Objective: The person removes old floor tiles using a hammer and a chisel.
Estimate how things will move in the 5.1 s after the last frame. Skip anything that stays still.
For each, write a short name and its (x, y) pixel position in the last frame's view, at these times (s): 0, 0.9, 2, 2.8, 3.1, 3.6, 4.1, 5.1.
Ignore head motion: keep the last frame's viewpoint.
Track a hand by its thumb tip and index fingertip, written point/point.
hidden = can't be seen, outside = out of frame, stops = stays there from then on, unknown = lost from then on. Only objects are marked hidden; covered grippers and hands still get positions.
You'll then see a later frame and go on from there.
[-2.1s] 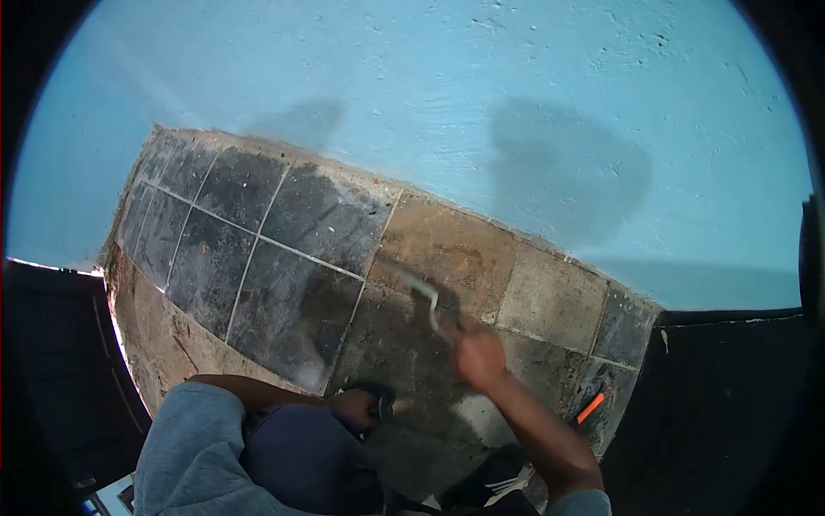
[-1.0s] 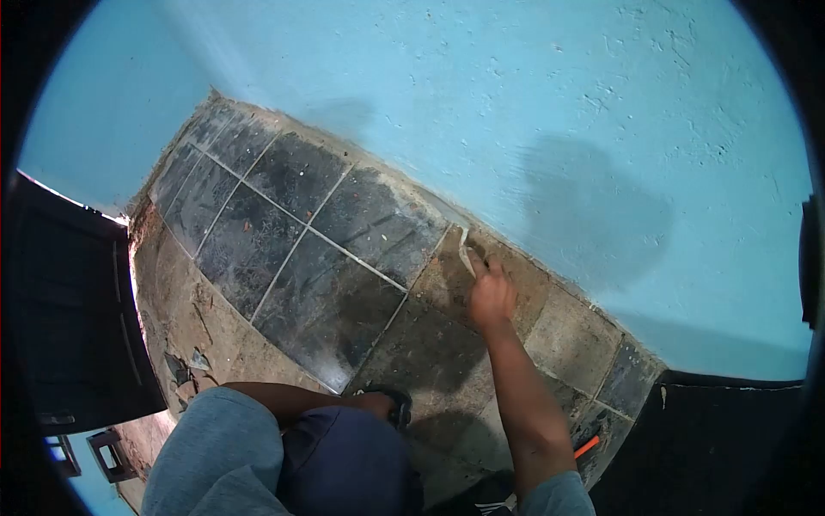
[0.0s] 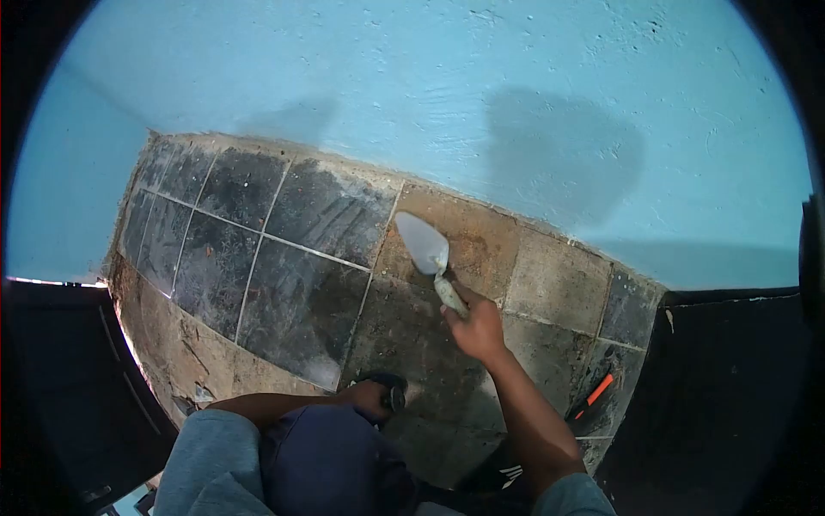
steel trowel with pale handle: (433, 262) (418, 340) (638, 378) stops
claw hammer with orange and black handle: (590, 400) (590, 400) (590, 400) (600, 406) (588, 408) (583, 411) (578, 367) (515, 389)
chisel with round hand guard: (389, 397) (379, 401) (390, 398) (423, 352) (431, 330) (428, 314) (435, 296) (430, 314)
left hand: (393, 417)/(390, 402) (393, 416)/(391, 400) (406, 413)/(403, 399) (437, 364)/(443, 346) (436, 347)/(449, 322) (435, 327)/(445, 309) (441, 308)/(443, 293) (434, 326)/(439, 312)
right hand: (447, 309)/(454, 286) (453, 379)/(451, 352) (629, 410)/(640, 405) (592, 412)/(594, 406) (578, 412)/(580, 402) (576, 407)/(579, 404) (570, 358)/(570, 360) (512, 381)/(504, 391)

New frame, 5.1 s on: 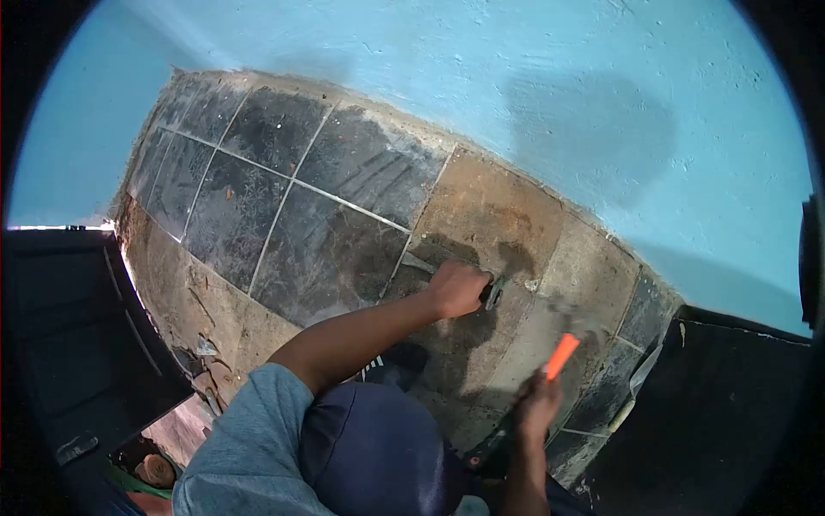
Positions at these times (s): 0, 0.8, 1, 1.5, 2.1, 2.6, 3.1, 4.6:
claw hammer with orange and black handle: (548, 377) (489, 374) (505, 372) (523, 365) (567, 291) (602, 280) (538, 307) (517, 310)
chisel with round hand guard: (469, 286) (450, 272) (449, 264) (458, 229) (445, 215) (453, 222) stops
left hand: (472, 300)/(479, 286) (460, 284)/(464, 266) (468, 271)/(464, 255) (470, 238)/(464, 230) (467, 229)/(455, 220) (474, 241)/(459, 232) (474, 242)/(463, 235) (473, 244)/(469, 237)
right hand: (545, 368)/(535, 378) (481, 366)/(476, 377) (500, 362)/(490, 370) (520, 356)/(509, 369) (564, 272)/(550, 282) (601, 262)/(583, 271) (533, 291)/(526, 300) (527, 299)/(522, 306)

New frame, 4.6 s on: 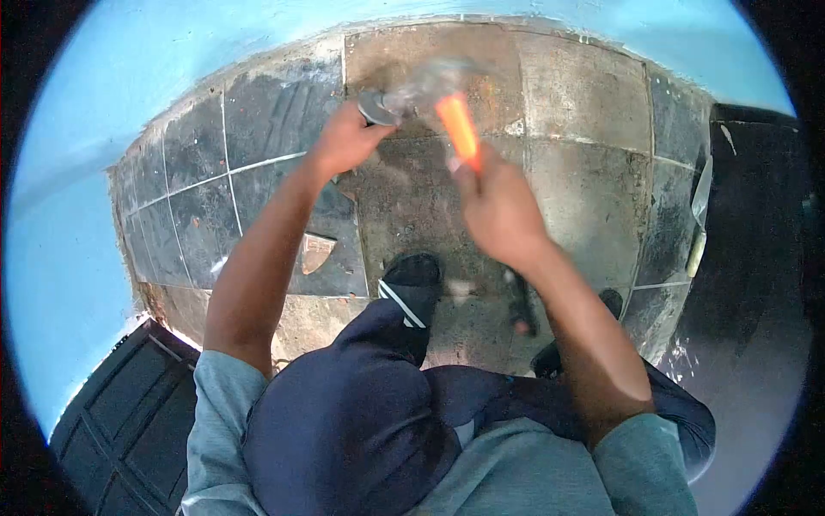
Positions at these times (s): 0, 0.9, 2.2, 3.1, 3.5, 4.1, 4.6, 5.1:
claw hammer with orange and black handle: (474, 168) (502, 184) (486, 176) (500, 207) (502, 206) (642, 96) (535, 98) (486, 156)
chisel with round hand guard: (367, 115) (375, 128) (363, 111) (367, 109) (340, 104) (347, 108) (359, 110) (351, 105)
left hand: (398, 120)/(395, 114) (396, 132)/(388, 128) (395, 114)/(384, 107) (401, 106)/(390, 108) (373, 97)/(366, 103) (375, 105)/(371, 107) stops
right hand: (477, 148)/(486, 160) (489, 170)/(482, 174) (467, 159)/(474, 170) (488, 207)/(476, 212) (489, 197)/(485, 202) (628, 57)/(597, 76) (502, 78)/(513, 85) (469, 145)/(481, 155)

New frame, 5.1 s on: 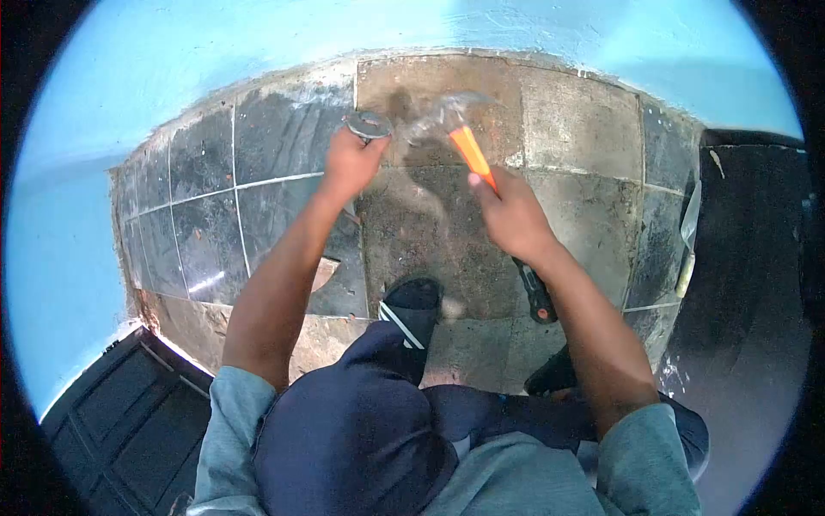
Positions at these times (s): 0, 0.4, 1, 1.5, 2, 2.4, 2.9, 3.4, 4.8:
claw hammer with orange and black handle: (490, 187) (513, 198) (511, 153) (629, 114) (521, 195) (534, 176) (499, 193) (574, 177) (604, 163)
chisel with round hand guard: (363, 132) (369, 138) (385, 144) (378, 145) (393, 154) (374, 138) (389, 143) (387, 142) (389, 154)
left hand: (392, 135)/(388, 132) (391, 139)/(389, 134) (407, 147)/(404, 142) (402, 147)/(398, 145) (410, 155)/(408, 147) (401, 141)/(396, 138) (411, 151)/(408, 140) (408, 152)/(404, 146) (405, 163)/(401, 160)
right hand: (475, 176)/(485, 185) (500, 186)/(505, 203) (494, 135)/(501, 150) (622, 85)/(584, 113) (510, 182)/(512, 202) (524, 159)/(522, 186) (483, 178)/(489, 195) (560, 163)/(565, 160) (587, 132)/(590, 147)

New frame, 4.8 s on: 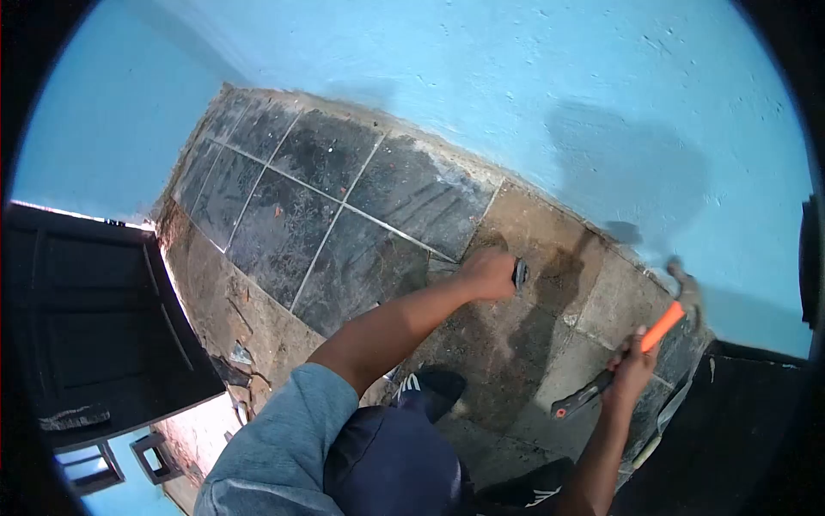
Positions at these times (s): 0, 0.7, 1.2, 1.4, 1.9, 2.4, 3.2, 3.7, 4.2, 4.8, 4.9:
claw hammer with orange and black handle: (638, 351) (666, 352) (543, 361) (574, 356) (573, 356) (569, 352) (572, 356) (572, 352) (568, 357) (544, 307) (557, 296)
chisel with round hand guard: (498, 271) (498, 271) (462, 289) (441, 310) (353, 300) (367, 318) (390, 347) (443, 315) (459, 253) (462, 265) (459, 260)
small broken tile piece: (372, 319) (372, 319) (372, 319) (372, 319) (376, 323) hidden hidden (358, 391) stops
larger broken tile piece: hidden hidden (386, 271) (378, 291) (404, 307) hidden hidden hidden hidden hidden hidden
left hand: (506, 285)/(502, 280) (506, 284)/(502, 278) (478, 307)/(476, 294) (465, 327)/(466, 311) (369, 289)/(372, 292) (304, 415)/(308, 418) (417, 346)/(410, 335) (477, 324)/(461, 319) (484, 257)/(473, 262) (482, 277)/(472, 272) (479, 268)/(469, 265)
right hand: (638, 328)/(634, 337) (655, 338)/(663, 337) (531, 366)/(531, 353) (562, 359)/(567, 344) (563, 358)/(567, 344) (559, 355)/(558, 346) (559, 354)/(563, 347) (557, 351)/(561, 344) (554, 359)/(558, 350) (541, 310)/(541, 291) (554, 297)/(553, 281)

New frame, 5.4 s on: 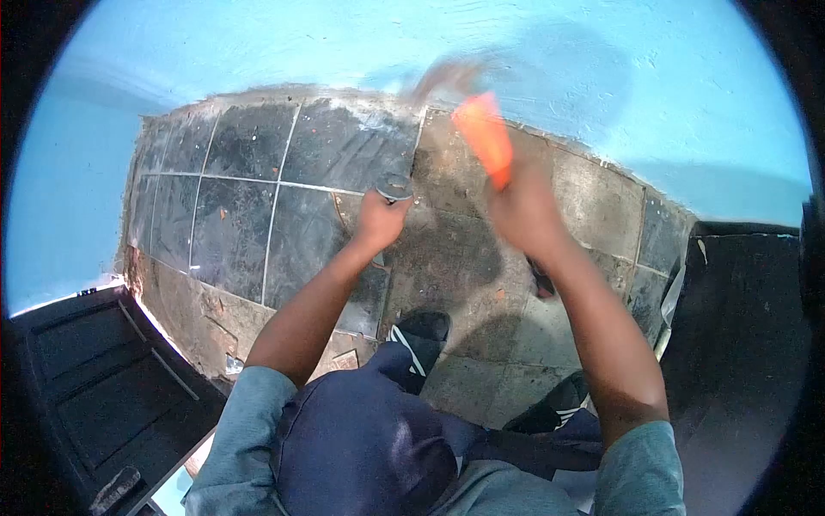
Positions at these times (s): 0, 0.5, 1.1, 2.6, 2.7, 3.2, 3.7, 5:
claw hammer with orange and black handle: (505, 183) (540, 206) (500, 206) (500, 260) (499, 260) (519, 236) (525, 242) (531, 259)
chisel with round hand guard: (391, 195) (363, 186) (402, 190) (409, 191) (409, 192) (400, 181) (419, 204) (389, 177)
left hand: (411, 195)/(405, 195) (386, 182)/(383, 188) (417, 197)/(412, 194) (426, 200)/(419, 195) (426, 201)/(420, 197) (416, 193)/(413, 188) (433, 217)/(429, 211) (410, 188)/(407, 180)
right hand: (498, 186)/(499, 175) (531, 211)/(528, 203) (496, 206)/(500, 192) (496, 265)/(488, 275) (493, 260)/(485, 272) (500, 246)/(508, 256) (512, 265)/(520, 255) (515, 273)/(518, 272)

